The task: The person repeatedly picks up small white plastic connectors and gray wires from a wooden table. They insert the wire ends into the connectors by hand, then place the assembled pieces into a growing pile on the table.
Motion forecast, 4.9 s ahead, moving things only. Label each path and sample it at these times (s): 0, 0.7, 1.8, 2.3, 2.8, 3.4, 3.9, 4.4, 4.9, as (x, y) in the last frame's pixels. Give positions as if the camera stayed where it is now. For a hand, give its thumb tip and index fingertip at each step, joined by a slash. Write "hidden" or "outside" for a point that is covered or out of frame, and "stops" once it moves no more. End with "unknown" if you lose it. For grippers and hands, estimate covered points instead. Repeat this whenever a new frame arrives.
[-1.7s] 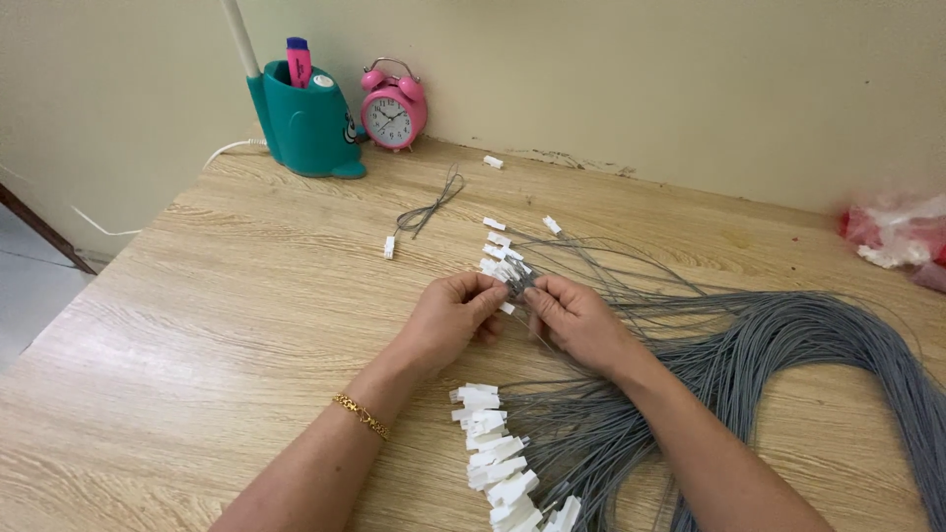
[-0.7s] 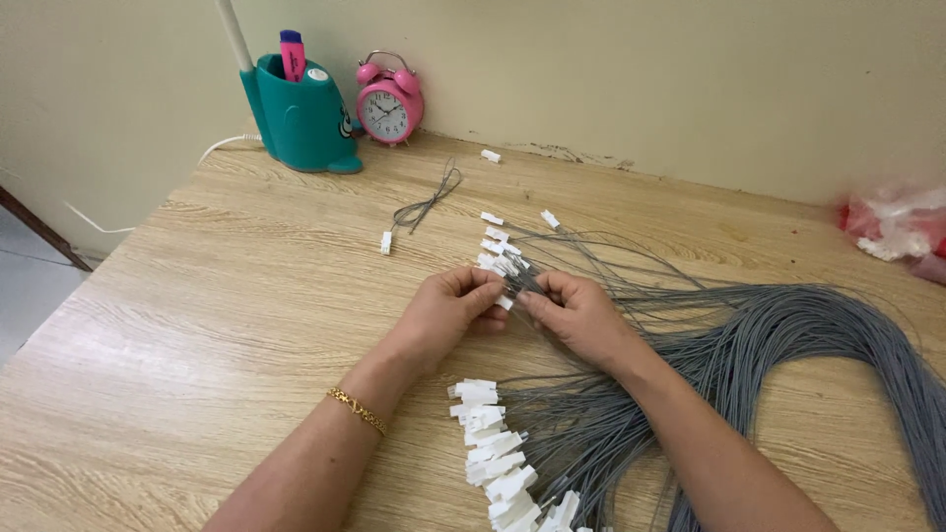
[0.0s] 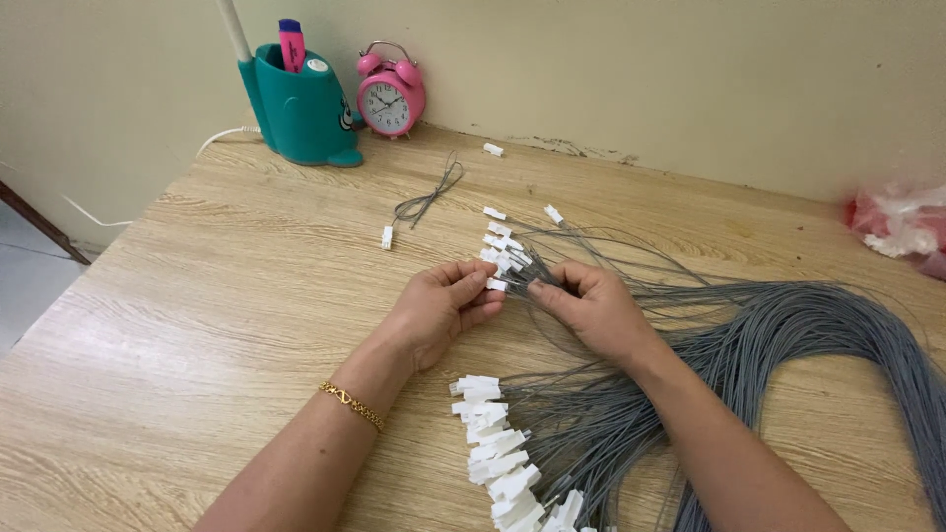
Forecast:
gray wire with white connector: hidden hidden hidden hidden hidden hidden (484, 382) (481, 380) (472, 322)
small bunch of bare-ended gray wires: (544, 275) (554, 269) (549, 272) (543, 277) (543, 280) (566, 249) (525, 289) stops
left hand: (483, 273)/(493, 268) (481, 274)/(491, 269) (486, 277)/(495, 272) (495, 283)/(503, 277) (498, 285)/(505, 277) (488, 281)/(493, 273) (457, 359)/(470, 342) (459, 387)/(466, 380) (459, 326)/(474, 312)
right hand: (534, 291)/(536, 291) (548, 287)/(555, 303) (541, 289)/(553, 307) (531, 295)/(532, 303) (532, 295)/(535, 304) (554, 257)/(550, 262) (520, 297)/(517, 314) (519, 298)/(519, 314) (518, 297)/(524, 323)

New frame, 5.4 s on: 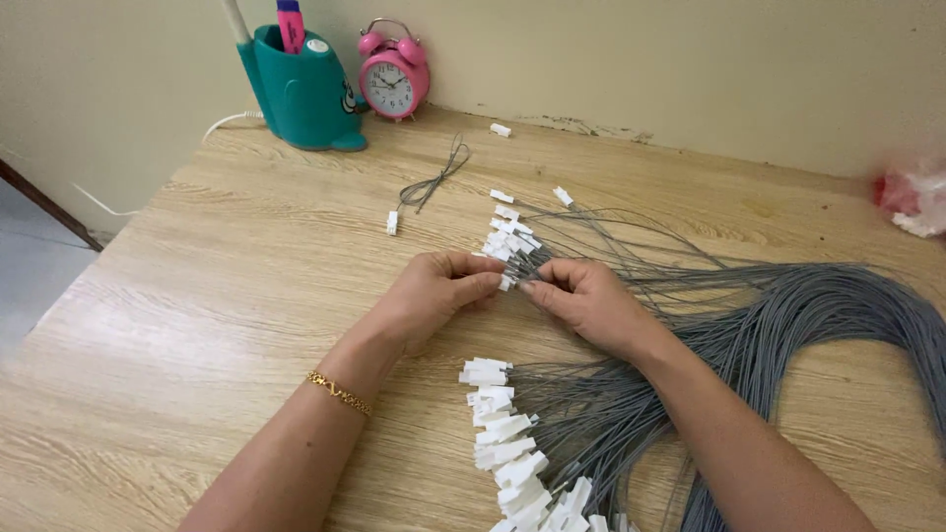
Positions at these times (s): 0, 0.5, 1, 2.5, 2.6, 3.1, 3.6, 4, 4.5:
small bunch of bare-ended gray wires: (531, 270) (533, 266) (544, 267) (548, 269) (548, 267) (540, 269) (537, 270) (565, 237) (524, 277)
left hand: (499, 283)/(500, 270) (507, 281)/(508, 277) (493, 275)/(500, 267) (492, 274)/(497, 262) (494, 271)/(496, 258) (504, 276)/(503, 258) (505, 278)/(502, 261) (497, 272)/(493, 254) (480, 301)/(489, 274)
right hand: (531, 286)/(530, 296) (530, 281)/(532, 294) (538, 291)/(540, 296) (548, 287)/(549, 292) (546, 291)/(547, 296) (541, 292)/(541, 296) (536, 289)/(534, 295) (554, 245)/(551, 249) (519, 289)/(519, 302)

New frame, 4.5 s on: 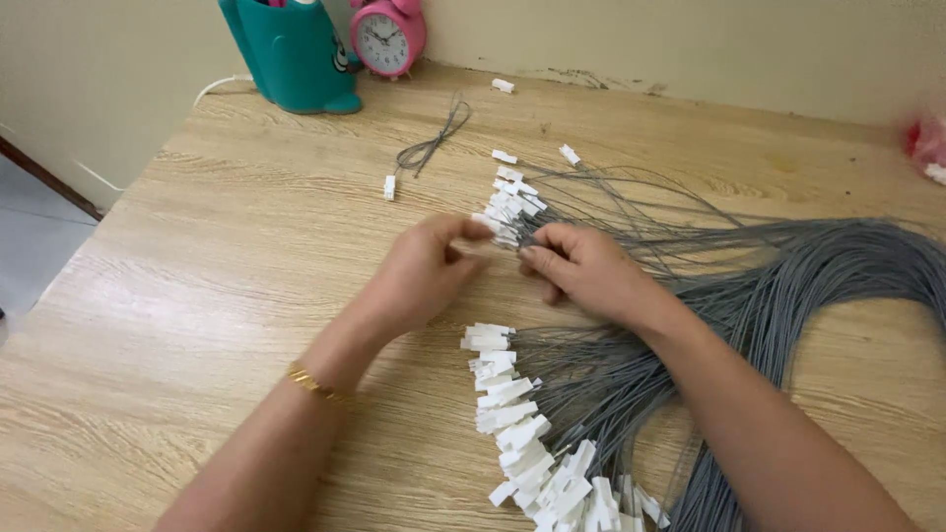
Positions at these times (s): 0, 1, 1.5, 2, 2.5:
small bunch of bare-ended gray wires: (528, 238) (528, 237) (536, 223) (536, 230) (546, 221)
left hand: (482, 263)/(491, 235) (527, 331)/(508, 323) (505, 240)/(509, 232) (509, 238)/(511, 244) (503, 228)/(508, 233)
right hand: (522, 251)/(523, 264) (521, 245)/(524, 263) (534, 238)/(539, 253) (536, 252)/(540, 256) (544, 237)/(573, 255)

